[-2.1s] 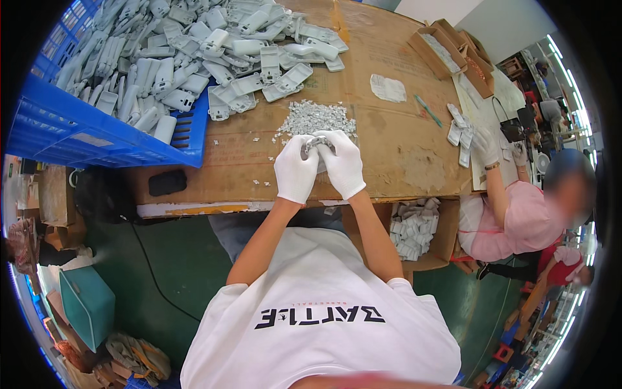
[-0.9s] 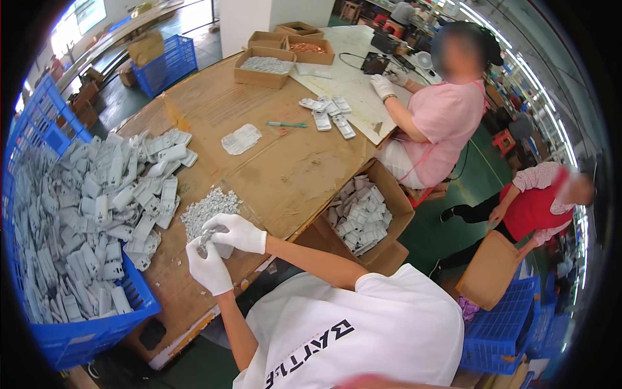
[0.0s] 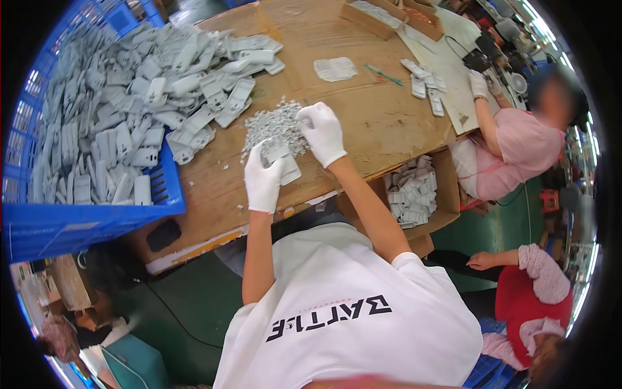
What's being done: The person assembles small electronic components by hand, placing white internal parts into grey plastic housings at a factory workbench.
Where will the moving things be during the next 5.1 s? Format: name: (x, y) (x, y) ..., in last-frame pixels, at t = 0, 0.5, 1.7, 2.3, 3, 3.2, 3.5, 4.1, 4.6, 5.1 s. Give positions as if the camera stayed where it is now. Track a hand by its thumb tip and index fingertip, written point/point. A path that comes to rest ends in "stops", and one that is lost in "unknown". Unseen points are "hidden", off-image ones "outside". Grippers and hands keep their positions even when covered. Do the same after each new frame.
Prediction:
grey plastic housing: (282, 162) (290, 152) (306, 144) (421, 80) (430, 88) stops
grey plastic housing: (181, 150) (181, 150) (181, 150) (182, 148) (214, 164) (244, 156) (301, 155) (293, 157) (301, 164) (296, 166)
left hand: (279, 160)/(271, 143) (292, 150)/(284, 136) (303, 147)/(306, 134) (205, 160)/(193, 140) (214, 161)/(210, 157) (239, 157)/(237, 149) (287, 155)/(298, 147) (295, 161)/(288, 145) (298, 164)/(296, 150) (291, 168)/(284, 155)
right hand: (302, 123)/(302, 119) (287, 145)/(276, 133) (308, 168)/(307, 152) (412, 86)/(414, 84) (315, 132)/(314, 129) (313, 136)/(313, 131) (309, 160)/(307, 155) (302, 151)/(301, 146) (303, 158)/(299, 150) (301, 159)/(294, 151)

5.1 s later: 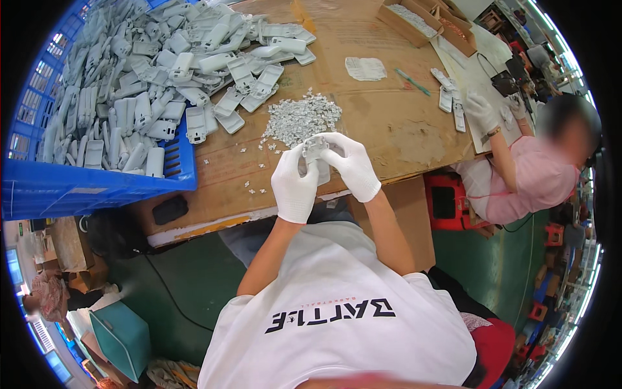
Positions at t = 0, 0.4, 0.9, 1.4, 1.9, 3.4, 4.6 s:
grey plastic housing: (317, 158) (316, 159) (320, 155) (320, 155) (327, 151) (447, 98) (444, 98)
grey plastic housing: (228, 102) (228, 102) (228, 102) (228, 102) (228, 102) (230, 109) (277, 150)
left hand: (311, 159)/(305, 145) (311, 159)/(305, 147) (317, 160)/(311, 146) (315, 160)/(308, 147) (320, 162)/(311, 148) (234, 123)/(227, 125) (277, 158)/(268, 127)
right hand: (322, 152)/(316, 143) (321, 154)/(319, 145) (321, 153)/(319, 144) (316, 152)/(314, 148) (325, 155)/(325, 144) (412, 82)/(416, 78) (391, 85)/(389, 84)

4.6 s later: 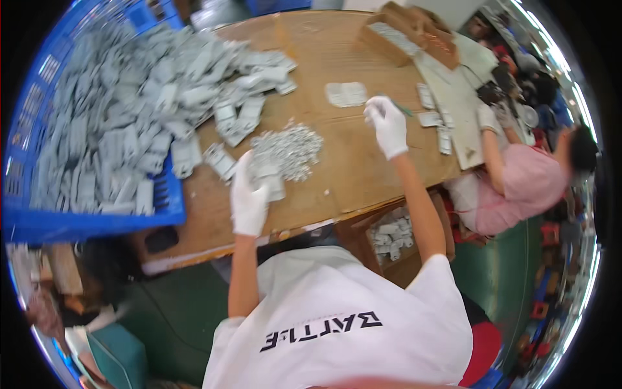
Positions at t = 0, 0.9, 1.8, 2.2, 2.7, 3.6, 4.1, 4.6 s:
grey plastic housing: (268, 178) (288, 176) (281, 185) (288, 192) (274, 187) (341, 170) (378, 137) (451, 108)
left hand: (268, 185)/(260, 155) (290, 180)/(282, 159) (279, 175)/(273, 166) (285, 186)/(277, 171) (278, 187)/(272, 164) (328, 178)/(326, 156) (333, 157)/(326, 133) (224, 170)/(220, 157)
right hand: (382, 110)/(381, 109) (295, 163)/(297, 159) (287, 172)/(284, 161) (291, 179)/(286, 167) (280, 178)/(273, 166) (336, 176)/(337, 158) (362, 159)/(369, 151) (394, 114)/(395, 108)

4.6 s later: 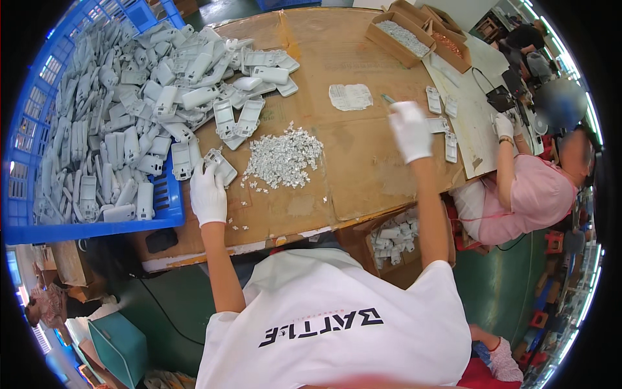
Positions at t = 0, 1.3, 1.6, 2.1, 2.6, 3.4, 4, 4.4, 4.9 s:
grey plastic housing: (221, 167) (252, 183) (259, 181) (269, 187) (269, 186) (279, 192) (304, 178) (398, 127) (446, 116)
left hand: (219, 177)/(214, 164) (264, 178)/(253, 160) (268, 179)/(257, 162) (268, 182)/(266, 167) (270, 183)/(264, 167) (283, 190)/(277, 175) (303, 175)/(303, 166) (270, 142)/(272, 130) (250, 129)/(242, 117)
right hand: (392, 119)/(394, 113) (262, 173)/(262, 170) (269, 168)/(273, 163) (273, 173)/(272, 164) (272, 176)/(269, 161) (285, 180)/(284, 175) (307, 199)/(307, 190) (405, 137)/(402, 131) (391, 123)/(394, 114)

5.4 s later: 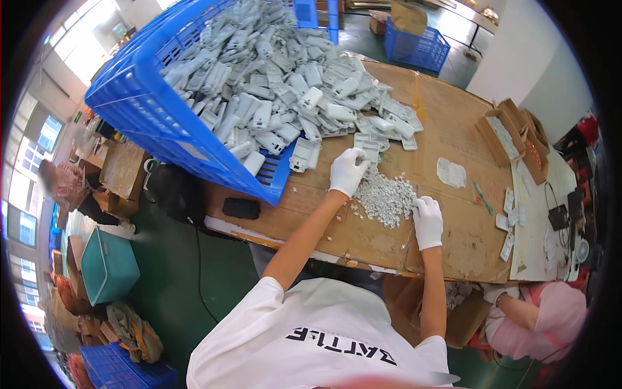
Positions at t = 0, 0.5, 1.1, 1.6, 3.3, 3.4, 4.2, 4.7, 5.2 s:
grey plastic housing: (361, 156) (328, 182) (343, 172) (376, 203) (381, 212) (381, 213) (383, 212) (390, 212) (399, 209)
left hand: (368, 162)/(363, 158) (322, 178)/(319, 175) (339, 176)/(339, 169) (380, 203)/(379, 184) (381, 211)/(384, 195) (380, 212)/(383, 195) (379, 213)/(384, 196) (379, 217)/(386, 198) (391, 205)/(395, 187)
right hand: (416, 207)/(417, 206) (422, 211)/(424, 210) (429, 218)/(430, 219) (383, 200)/(385, 194) (384, 208)/(384, 198) (384, 209)/(383, 198) (385, 210)/(382, 200) (385, 210)/(381, 204) (396, 224)/(410, 210)

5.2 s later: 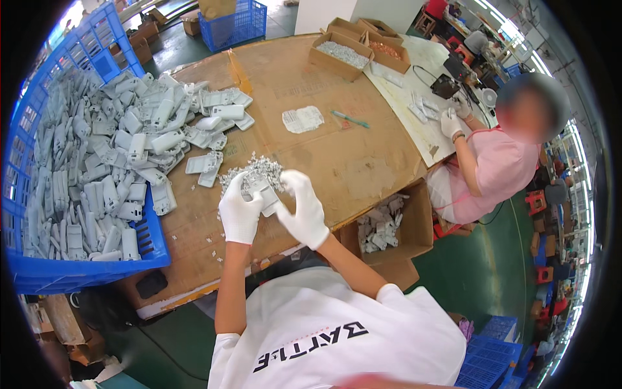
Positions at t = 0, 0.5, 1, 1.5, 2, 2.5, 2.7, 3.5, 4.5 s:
grey plastic housing: (261, 194) (386, 116) stops
grey plastic housing: (198, 164) (198, 164) (197, 175) (232, 218) (250, 227) (266, 220) (265, 221) (260, 216) (260, 221)
left hand: (258, 193)/(250, 173) (197, 161)/(196, 144) (194, 172)/(190, 172) (232, 224)/(221, 198) (251, 233)/(240, 213) (260, 225)/(249, 208) (262, 222)/(251, 206) (261, 215)/(251, 207) (256, 220)/(250, 214)
right hand: (274, 205)/(276, 184) (379, 125)/(382, 111) (287, 172)/(282, 169) (284, 163)/(281, 163) (299, 163)/(295, 161) (279, 200)/(272, 203) (265, 211)/(257, 210) (258, 194)/(254, 187) (266, 215)/(259, 208)

